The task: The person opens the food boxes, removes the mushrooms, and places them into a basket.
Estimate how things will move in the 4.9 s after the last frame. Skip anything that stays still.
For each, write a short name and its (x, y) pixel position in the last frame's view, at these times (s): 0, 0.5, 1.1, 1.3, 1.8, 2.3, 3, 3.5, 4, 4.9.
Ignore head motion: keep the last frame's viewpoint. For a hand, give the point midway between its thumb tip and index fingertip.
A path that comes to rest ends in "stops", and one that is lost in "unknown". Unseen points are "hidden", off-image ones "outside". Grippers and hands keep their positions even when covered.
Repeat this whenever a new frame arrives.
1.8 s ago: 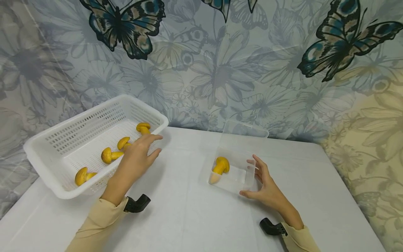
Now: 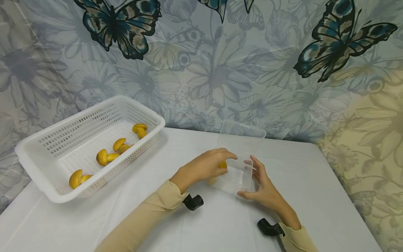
yellow mushroom: (219, 169) (219, 169) (215, 176) (219, 171) (221, 170) (222, 169) (214, 168) (208, 164) (186, 156) (139, 143)
left hand: (237, 166) (238, 169) (237, 169) (237, 169) (232, 170) (231, 172) (221, 165) (212, 162) (190, 154) (142, 142)

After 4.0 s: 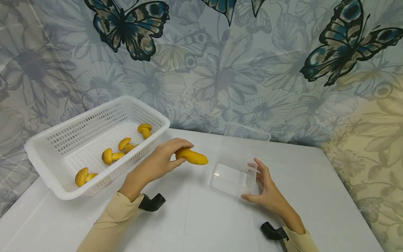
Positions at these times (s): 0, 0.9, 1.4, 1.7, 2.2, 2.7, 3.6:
yellow mushroom: (191, 157) (145, 142) (128, 141) (119, 144) (109, 149) (107, 157) hidden
left hand: (194, 155) (147, 142) (129, 140) (120, 142) (110, 149) (113, 154) (129, 148)

